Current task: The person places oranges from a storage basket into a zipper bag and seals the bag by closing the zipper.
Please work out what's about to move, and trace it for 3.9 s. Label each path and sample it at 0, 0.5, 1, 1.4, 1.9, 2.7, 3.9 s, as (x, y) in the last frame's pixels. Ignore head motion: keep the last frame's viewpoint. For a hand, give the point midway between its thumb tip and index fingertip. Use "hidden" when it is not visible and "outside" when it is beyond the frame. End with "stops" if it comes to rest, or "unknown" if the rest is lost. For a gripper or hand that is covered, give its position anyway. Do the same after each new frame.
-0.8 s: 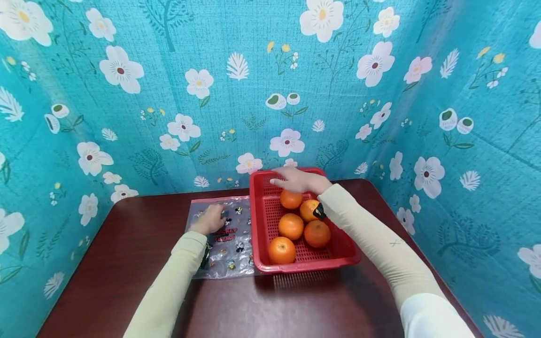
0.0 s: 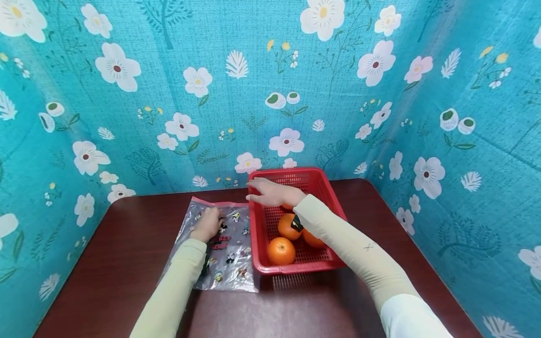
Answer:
clear zipper bag with red zipper: (216, 244) (210, 247) (200, 242) (187, 233) (193, 233) (200, 232) (211, 228)
left hand: (229, 220) (216, 220) (209, 211) (203, 203) (206, 205) (214, 207) (227, 193)
right hand: (251, 191) (240, 194) (239, 190) (239, 189) (241, 197) (237, 203) (228, 202)

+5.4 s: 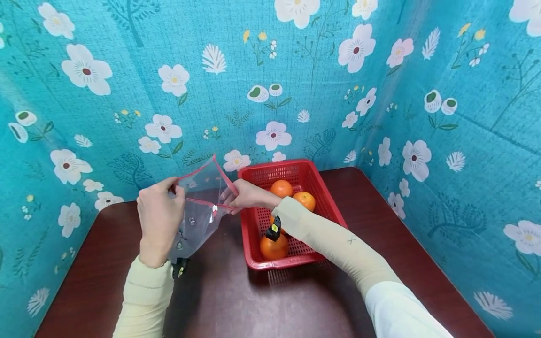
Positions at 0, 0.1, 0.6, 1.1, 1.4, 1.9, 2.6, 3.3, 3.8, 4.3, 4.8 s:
clear zipper bag with red zipper: (194, 214) (194, 213) (193, 218) (201, 219) (204, 220) stops
left hand: (182, 184) (178, 183) (165, 178) (186, 185) (187, 185) (180, 185) (197, 185) stops
right hand: (228, 205) (229, 205) (237, 201) (235, 198) (241, 197) (247, 195) (239, 193) (248, 195) (255, 218) (265, 237) (274, 247)

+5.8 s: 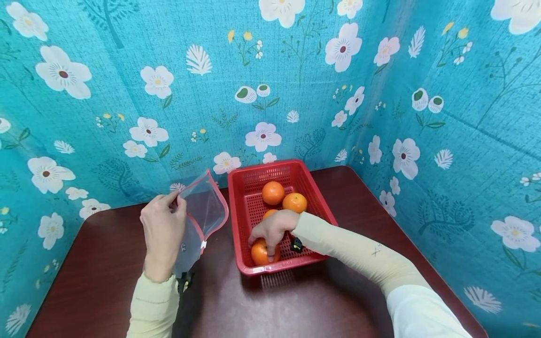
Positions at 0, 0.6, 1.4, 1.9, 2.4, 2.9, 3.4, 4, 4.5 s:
clear zipper bag with red zipper: (192, 229) (186, 230) (184, 232) (186, 234) (186, 235) (186, 236) (186, 239) stops
orange: (265, 252) (262, 250) (258, 240) (257, 233) (253, 225) (249, 217) (239, 211) (232, 211) (227, 210)
right hand: (264, 254) (262, 253) (259, 241) (257, 235) (254, 228) (251, 220) (243, 213) (235, 211) (229, 211)

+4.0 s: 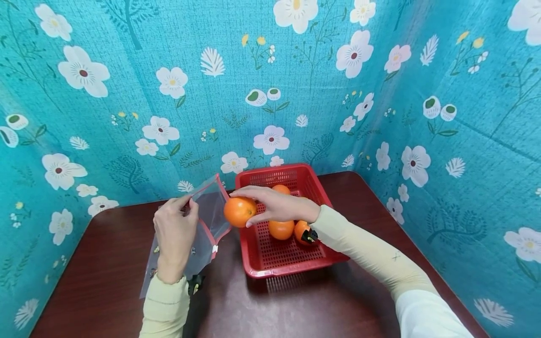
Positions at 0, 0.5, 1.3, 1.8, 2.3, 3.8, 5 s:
orange: (240, 211) (236, 210) (233, 213) (231, 216) (230, 219) (211, 223) hidden
right hand: (244, 212) (237, 211) (235, 214) (234, 217) (233, 220) (227, 221) (243, 215)

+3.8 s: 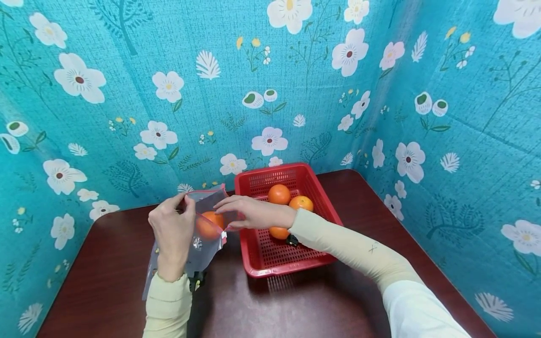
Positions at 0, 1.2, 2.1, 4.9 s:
left hand: (191, 195) (187, 197) (183, 199) (181, 202)
right hand: (226, 224) (242, 217) (264, 231) (277, 230)

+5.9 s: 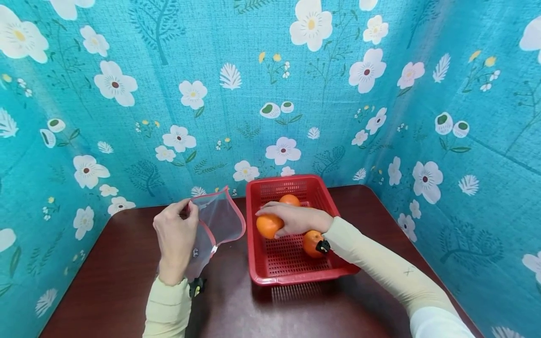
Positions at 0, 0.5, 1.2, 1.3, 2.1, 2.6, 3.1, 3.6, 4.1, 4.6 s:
orange: (270, 224) (264, 220) (255, 213) (254, 212) (245, 215) (240, 215) (236, 218) (234, 221) (198, 250) (198, 250)
right hand: (270, 229) (264, 223) (256, 216) (255, 215) (249, 218) (243, 217) (240, 221) (238, 224) (243, 224) (251, 221)

